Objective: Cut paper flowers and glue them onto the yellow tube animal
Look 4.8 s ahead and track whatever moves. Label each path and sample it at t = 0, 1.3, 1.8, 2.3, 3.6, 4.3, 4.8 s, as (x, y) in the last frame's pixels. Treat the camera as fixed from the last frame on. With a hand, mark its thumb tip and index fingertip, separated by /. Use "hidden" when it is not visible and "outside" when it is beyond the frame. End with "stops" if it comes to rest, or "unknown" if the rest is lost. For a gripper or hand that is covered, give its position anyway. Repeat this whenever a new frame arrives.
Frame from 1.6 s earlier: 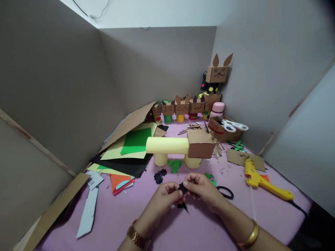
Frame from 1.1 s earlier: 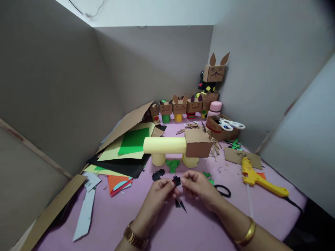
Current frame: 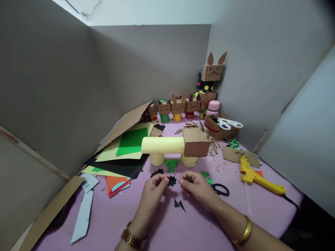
black paper flower: (172, 181) (163, 184) stops
black-handled scissors: (217, 189) (217, 189) (217, 189) (217, 189) (222, 162) (224, 168) (224, 168)
left hand: (170, 178)/(168, 185) (138, 168)/(143, 174) (153, 180)/(150, 184) (146, 169)/(145, 173) (145, 172)/(143, 176) (148, 174)/(148, 178) (149, 172)/(148, 175)
right hand: (178, 179)/(182, 185) (181, 178)/(183, 182) (180, 180)/(182, 184) (209, 169)/(208, 172) (226, 168)/(221, 162) (216, 186)/(210, 183) (209, 190)/(202, 191)

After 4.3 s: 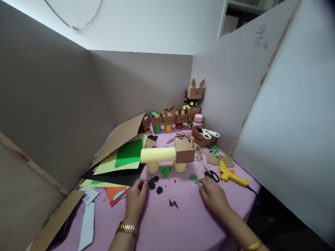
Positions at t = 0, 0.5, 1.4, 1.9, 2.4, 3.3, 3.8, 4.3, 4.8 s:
black paper flower: (160, 190) (160, 190) (160, 190) (160, 190) (160, 190) (160, 190) (160, 189) (169, 185) (180, 193)
yellow hot glue gun: (227, 174) (227, 174) (227, 174) (227, 174) (227, 170) (243, 170) (209, 195) (203, 194) (207, 198)
left hand: (147, 181)/(148, 185) (148, 180)/(147, 183) (143, 179)/(141, 184) (141, 180)/(138, 185) (144, 182)/(141, 185) (144, 183)/(141, 186) (158, 193)/(159, 189) (166, 188)/(168, 186) (173, 189)/(176, 190)
right hand: (203, 185)/(198, 184) (197, 190)/(193, 191) (196, 197)/(192, 199) (196, 200)/(191, 203) (234, 179)/(227, 167) (236, 172)/(240, 168) (205, 198)/(200, 198) (198, 195)/(195, 196) (204, 199)/(201, 199)

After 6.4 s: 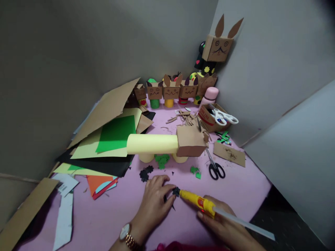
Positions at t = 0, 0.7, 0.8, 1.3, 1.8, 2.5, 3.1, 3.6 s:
black paper flower: (176, 192) (175, 191) (176, 191) (176, 191) (177, 191) (176, 192) (177, 191) (162, 143)
yellow hot glue gun: (199, 202) (198, 201) (198, 202) (201, 200) (203, 201) (207, 195) (209, 192) (206, 192)
left hand: (173, 195)/(177, 189) (172, 195)/(177, 188) (173, 195)/(177, 189) (172, 195)/(178, 189) (172, 195)/(176, 188) (166, 188)/(171, 187) (172, 188)/(174, 192) (156, 150)/(158, 150)
right hand: (199, 213)/(201, 215) (199, 211)/(198, 211) (199, 213)/(198, 212) (199, 209)/(199, 210) (201, 212)/(196, 205) (203, 205)/(192, 193) (204, 200)/(196, 190) (204, 201)/(194, 191)

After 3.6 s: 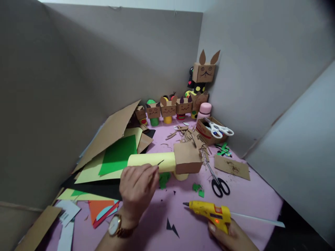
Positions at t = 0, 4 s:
right hand: (210, 224)/(199, 213) (211, 227)/(203, 220)

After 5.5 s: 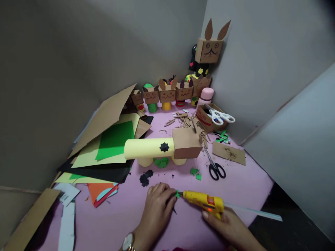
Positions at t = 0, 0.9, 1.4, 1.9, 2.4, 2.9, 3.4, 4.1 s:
yellow hot glue gun: (206, 202) (200, 204) (201, 204) (201, 204) (199, 204) (198, 204) (199, 201) (205, 198)
right hand: (201, 211)/(192, 201) (198, 214)/(193, 209) (198, 214)/(192, 205) (198, 214)/(193, 208) (198, 214)/(194, 209) (198, 214)/(194, 211) (199, 213)/(195, 210) (201, 208)/(193, 197)

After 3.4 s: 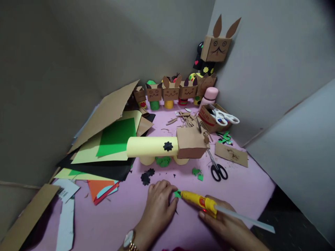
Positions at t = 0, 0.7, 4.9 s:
yellow hot glue gun: (202, 202) (208, 199) (208, 198)
green paper flower: (177, 195) (179, 193) (138, 149)
left hand: (175, 198)/(179, 193) (173, 197)/(177, 190) (140, 146)/(127, 132)
right hand: (201, 214)/(197, 211) (204, 209)/(195, 197) (203, 207)/(193, 196)

